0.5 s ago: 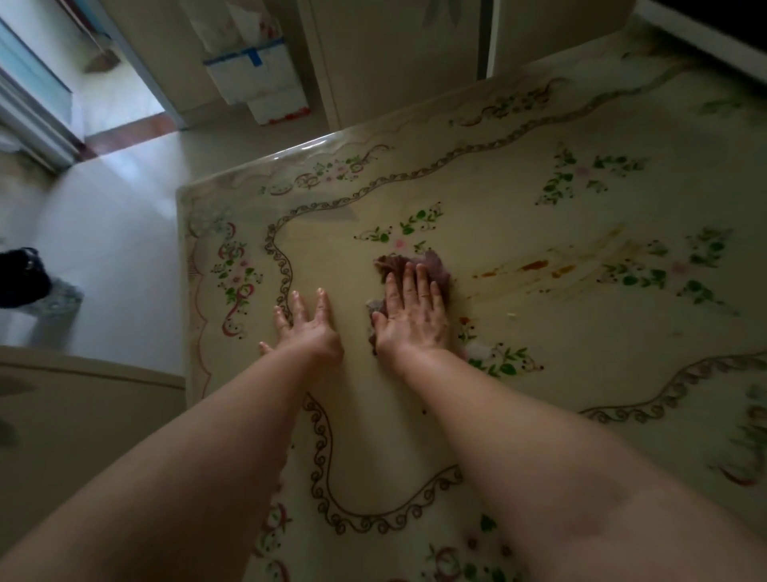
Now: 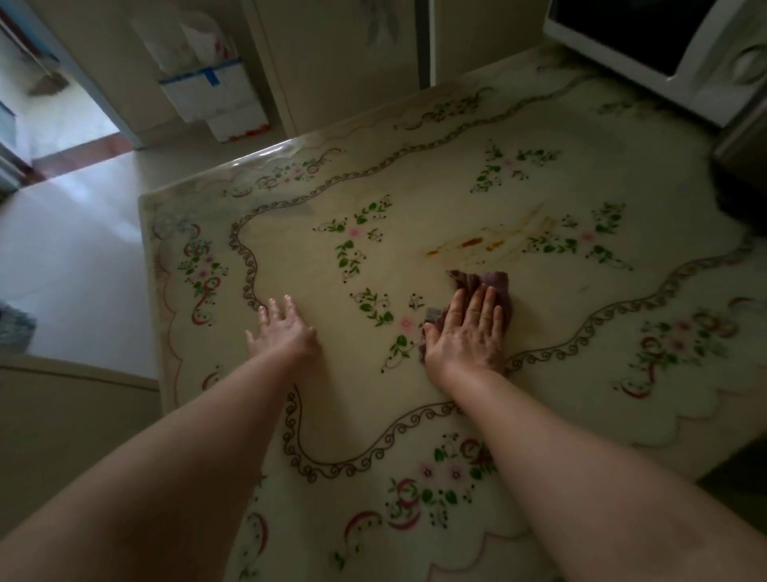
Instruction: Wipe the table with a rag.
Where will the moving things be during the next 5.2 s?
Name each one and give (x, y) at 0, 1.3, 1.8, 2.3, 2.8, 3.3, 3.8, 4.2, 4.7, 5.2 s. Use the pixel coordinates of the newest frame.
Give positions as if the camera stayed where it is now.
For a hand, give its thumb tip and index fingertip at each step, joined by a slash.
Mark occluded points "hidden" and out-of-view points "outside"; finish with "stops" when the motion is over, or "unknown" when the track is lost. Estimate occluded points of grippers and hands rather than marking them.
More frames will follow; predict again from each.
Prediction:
purple-brown rag: (472, 305) (428, 474) (461, 333) (427, 244) (500, 219) (597, 239) (566, 316) (429, 398) (438, 402) (475, 310)
left hand: (308, 328)/(281, 291) (331, 445)/(321, 385) (350, 345)/(359, 284) (374, 287)/(364, 241) (432, 252)/(437, 204) (452, 249)/(462, 215) (406, 315)/(424, 271) (331, 347)/(351, 291) (314, 396)/(349, 336) (395, 334)/(417, 280)
right hand: (430, 317)/(467, 282) (387, 519)/(412, 449) (431, 356)/(442, 310) (400, 265)/(411, 230) (473, 232)/(490, 203) (551, 243)/(597, 220) (515, 333)/(535, 297) (420, 410)/(397, 398) (453, 408)/(450, 357) (466, 324)/(472, 288)

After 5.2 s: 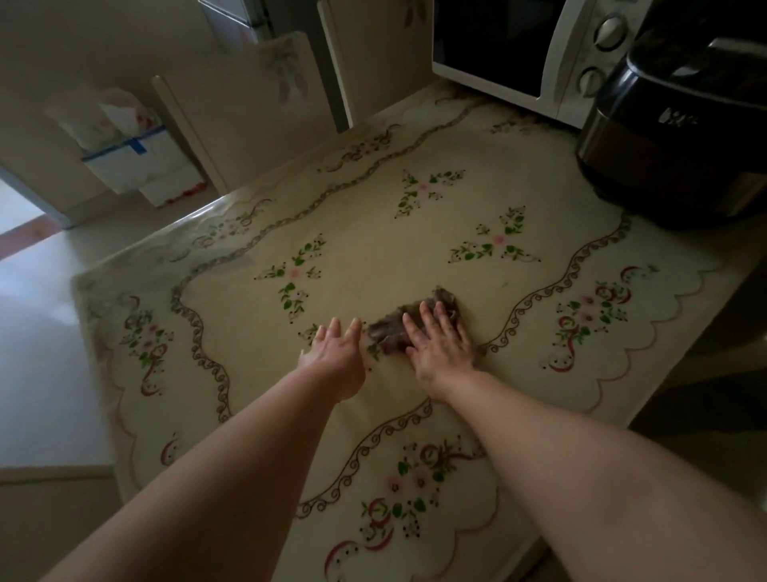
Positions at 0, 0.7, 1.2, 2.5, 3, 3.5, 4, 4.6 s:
purple-brown rag: (413, 325) (560, 252) (552, 320) outside outside (175, 517) (152, 391) (132, 304)
left hand: (343, 364)/(355, 309) (420, 294)/(432, 257) (370, 339)/(389, 286) outside outside outside outside (21, 289)/(69, 281)
right hand: (408, 340)/(407, 306) (555, 264)/(556, 240) (541, 343)/(532, 317) outside outside (149, 561)/(167, 499) (135, 413)/(151, 372) (112, 317)/(135, 293)

